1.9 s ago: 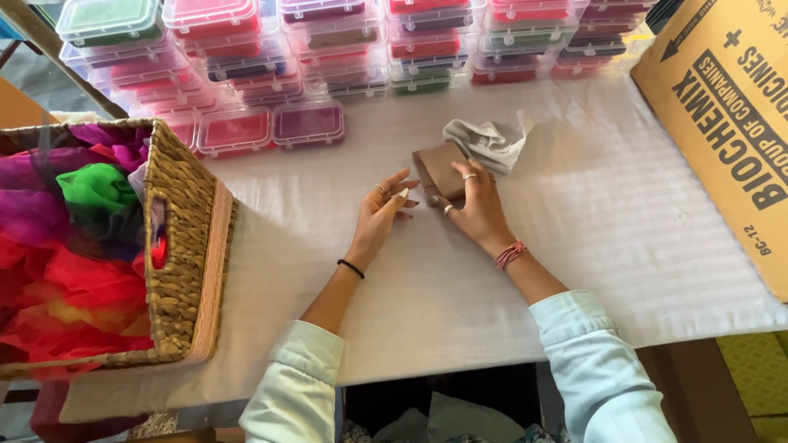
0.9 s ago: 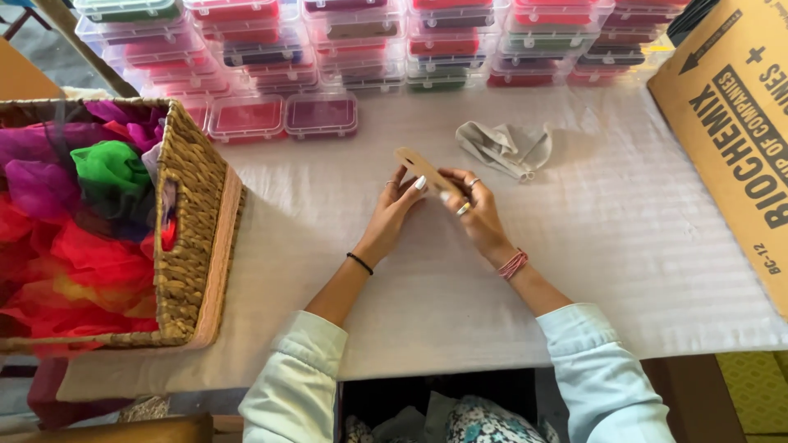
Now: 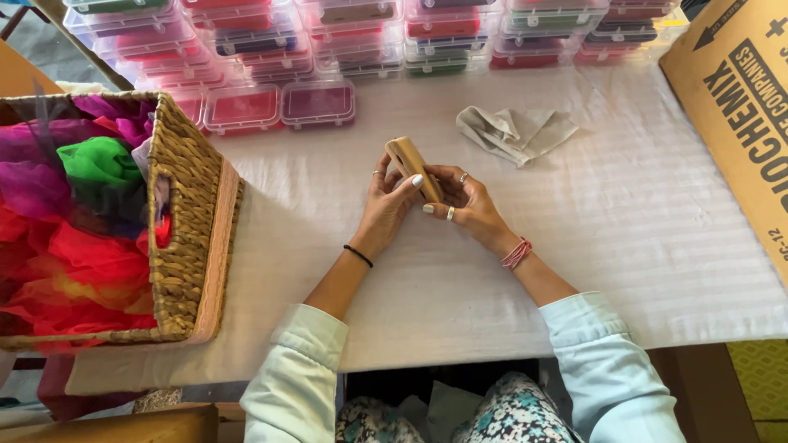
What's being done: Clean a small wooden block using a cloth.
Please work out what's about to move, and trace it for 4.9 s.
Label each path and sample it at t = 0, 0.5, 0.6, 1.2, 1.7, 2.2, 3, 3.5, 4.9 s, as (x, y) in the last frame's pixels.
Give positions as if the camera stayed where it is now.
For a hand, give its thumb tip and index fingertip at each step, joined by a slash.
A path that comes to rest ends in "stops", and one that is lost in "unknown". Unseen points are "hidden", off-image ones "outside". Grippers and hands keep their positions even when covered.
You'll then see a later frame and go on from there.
small wooden block: (414, 170) (414, 170) (413, 170) (417, 171) (417, 169) (412, 176) (442, 169) (437, 160) (417, 183)
off-white cleaning cloth: (515, 134) (515, 134) (515, 134) (515, 134) (432, 166) (436, 163) (479, 137) (441, 163) (415, 174)
left hand: (415, 177)/(396, 149) (417, 177)/(411, 157) (416, 177)/(414, 160) (420, 173)/(410, 157) (415, 172)/(414, 161) (416, 174)/(390, 144) (414, 169)/(421, 164) (411, 172)/(404, 163) (405, 168)/(430, 169)
right hand: (426, 210)/(427, 169) (428, 209)/(427, 169) (428, 209)/(426, 169) (484, 168)/(495, 144) (425, 207)/(427, 186) (429, 199)/(439, 178) (461, 174)/(478, 155) (446, 190)/(428, 167) (409, 219)/(418, 166)

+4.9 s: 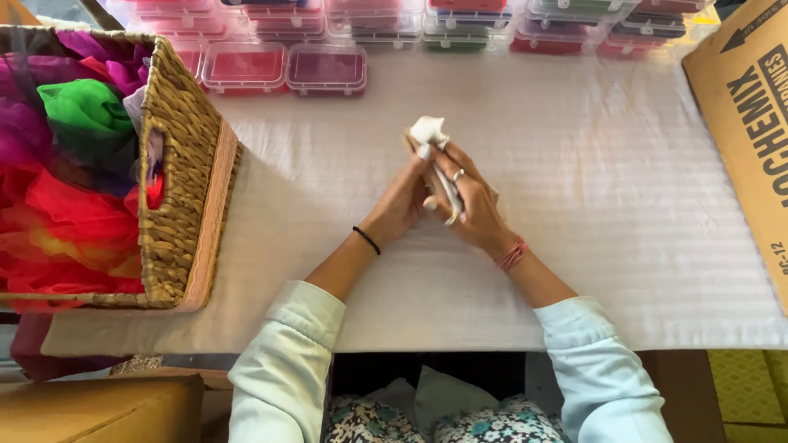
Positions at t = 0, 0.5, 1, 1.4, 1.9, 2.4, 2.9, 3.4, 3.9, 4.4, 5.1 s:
small wooden block: (427, 166) (415, 157) (449, 166) (460, 197) (447, 154) (450, 174) (454, 176) (440, 171) (409, 133) (426, 138) (463, 170)
off-white cleaning cloth: (435, 154) (442, 156) (499, 171) (505, 168) (442, 170) (475, 170) (478, 170) (456, 163) (431, 176) (526, 128) (556, 158)
left hand: (417, 149)/(441, 153) (418, 148)/(421, 136) (410, 136)/(434, 143) (445, 173)/(476, 201) (421, 161)/(448, 167) (442, 171)/(464, 186) (447, 176)/(468, 181) (428, 164)/(441, 171) (393, 140)/(416, 133) (417, 149)/(425, 130) (452, 187)/(459, 157)
right hand: (420, 202)/(433, 148) (427, 197)/(430, 146) (467, 169)/(466, 149) (490, 152)/(490, 167) (432, 205)/(435, 159) (437, 214)/(472, 133) (438, 218)/(471, 134) (448, 186)/(446, 154) (456, 195)/(435, 160) (510, 148)/(541, 105) (448, 217)/(483, 126)

